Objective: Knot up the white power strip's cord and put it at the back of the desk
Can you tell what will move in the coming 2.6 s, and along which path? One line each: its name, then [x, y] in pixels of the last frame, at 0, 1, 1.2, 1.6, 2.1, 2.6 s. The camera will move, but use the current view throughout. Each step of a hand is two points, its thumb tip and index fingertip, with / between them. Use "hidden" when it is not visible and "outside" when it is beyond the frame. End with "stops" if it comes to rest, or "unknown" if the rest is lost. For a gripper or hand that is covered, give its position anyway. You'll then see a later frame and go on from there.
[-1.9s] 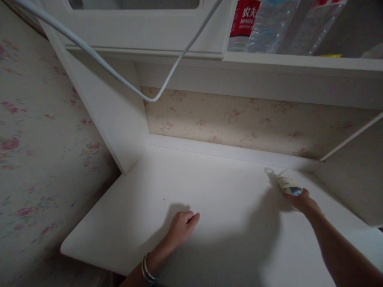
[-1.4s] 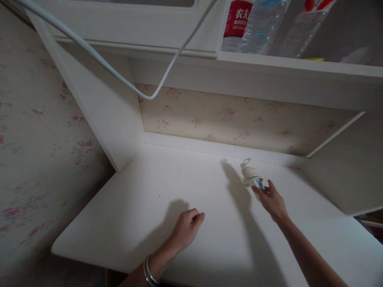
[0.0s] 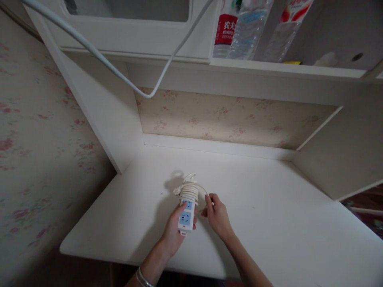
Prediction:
white power strip with cord: [187, 207] [186, 220] [180, 221] [171, 210] [160, 195] [178, 197]
left hand: [187, 204]/[193, 205] [184, 218]/[190, 221] [180, 216]/[186, 218] [167, 209]/[175, 210] [158, 192]/[163, 196] [175, 194]/[181, 200]
right hand: [207, 195]/[205, 200] [224, 184]/[222, 189] [239, 177]/[237, 182] [257, 176]/[253, 182] [285, 187]/[282, 187] [222, 192]/[221, 192]

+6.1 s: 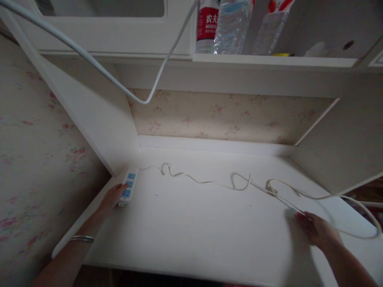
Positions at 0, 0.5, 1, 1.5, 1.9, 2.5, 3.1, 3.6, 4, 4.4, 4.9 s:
white power strip with cord: [129, 185] [128, 186] [125, 184] [124, 187] [124, 188] [123, 188] [128, 186] [129, 188] [128, 186] [123, 193] [119, 197]
left hand: [129, 185]/[129, 188] [128, 181]/[127, 177] [155, 174]/[155, 163] [207, 197]/[208, 184] [210, 196]/[201, 180] [182, 181]/[179, 175] [146, 184]/[141, 174] [152, 173]/[157, 167] [154, 167]/[157, 164] [153, 169]/[155, 168] [155, 170]/[155, 171]

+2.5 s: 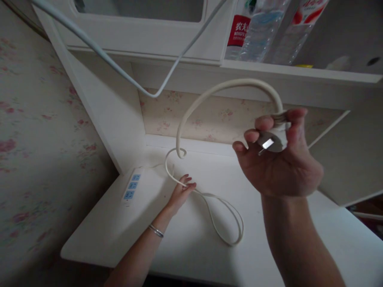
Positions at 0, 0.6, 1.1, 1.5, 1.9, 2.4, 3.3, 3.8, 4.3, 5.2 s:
white power strip with cord: [132, 187] [133, 185] [133, 186] [133, 184] [128, 191] [125, 196] [129, 199] [130, 201] [131, 202] [128, 199]
left hand: [194, 183]/[191, 177] [156, 184]/[151, 173] [161, 173]/[166, 167] [163, 168]/[165, 164] [162, 169]/[163, 169] [164, 171]/[163, 172] [176, 189]/[174, 191] [175, 187]/[174, 192] [169, 184]/[171, 191] [171, 183]/[172, 192]
right hand: [286, 125]/[275, 113] [211, 152]/[209, 151] unknown

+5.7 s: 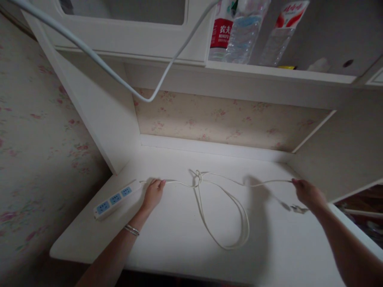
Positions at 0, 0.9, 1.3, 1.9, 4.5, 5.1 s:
white power strip with cord: [116, 199] [118, 199] [116, 197] [111, 198] [126, 201] [126, 201]
left hand: [165, 181]/[164, 187] [197, 191]/[200, 192] [186, 179]/[186, 180] [165, 162]/[166, 166] [171, 196]/[175, 188] [164, 187]/[164, 182]

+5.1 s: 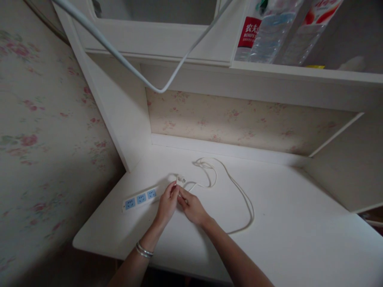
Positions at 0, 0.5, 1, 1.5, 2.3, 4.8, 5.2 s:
white power strip with cord: [142, 199] [143, 199] [139, 202] [141, 201] [142, 201] [138, 189] [137, 191]
left hand: [178, 186]/[176, 181] [187, 195]/[184, 185] [185, 189]/[186, 191] [182, 188]/[184, 194] [186, 190]/[186, 192] [185, 159]/[185, 163] [197, 173]/[198, 172]
right hand: [179, 199]/[174, 185] [202, 197]/[195, 191] [201, 191]/[197, 188] [190, 198]/[187, 194] [188, 197]/[188, 197] [347, 189]/[337, 182] unknown

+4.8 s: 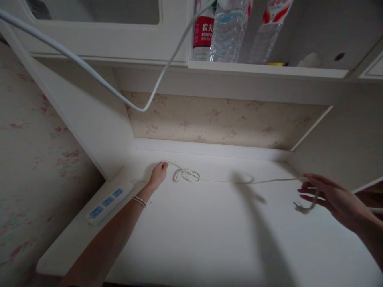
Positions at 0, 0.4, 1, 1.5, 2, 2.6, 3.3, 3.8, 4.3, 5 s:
white power strip with cord: [109, 201] [111, 203] [115, 206] [113, 207] [115, 205] [117, 203] [118, 208] [108, 214] [111, 218] [107, 219]
left hand: [166, 163]/[167, 168] [178, 177]/[180, 175] [190, 194]/[195, 193] [164, 197]/[170, 195] [156, 192]/[161, 184] [162, 195]/[166, 189] [166, 197]/[168, 202] [167, 194]/[162, 200] [172, 195]/[177, 190] [173, 180]/[175, 181]

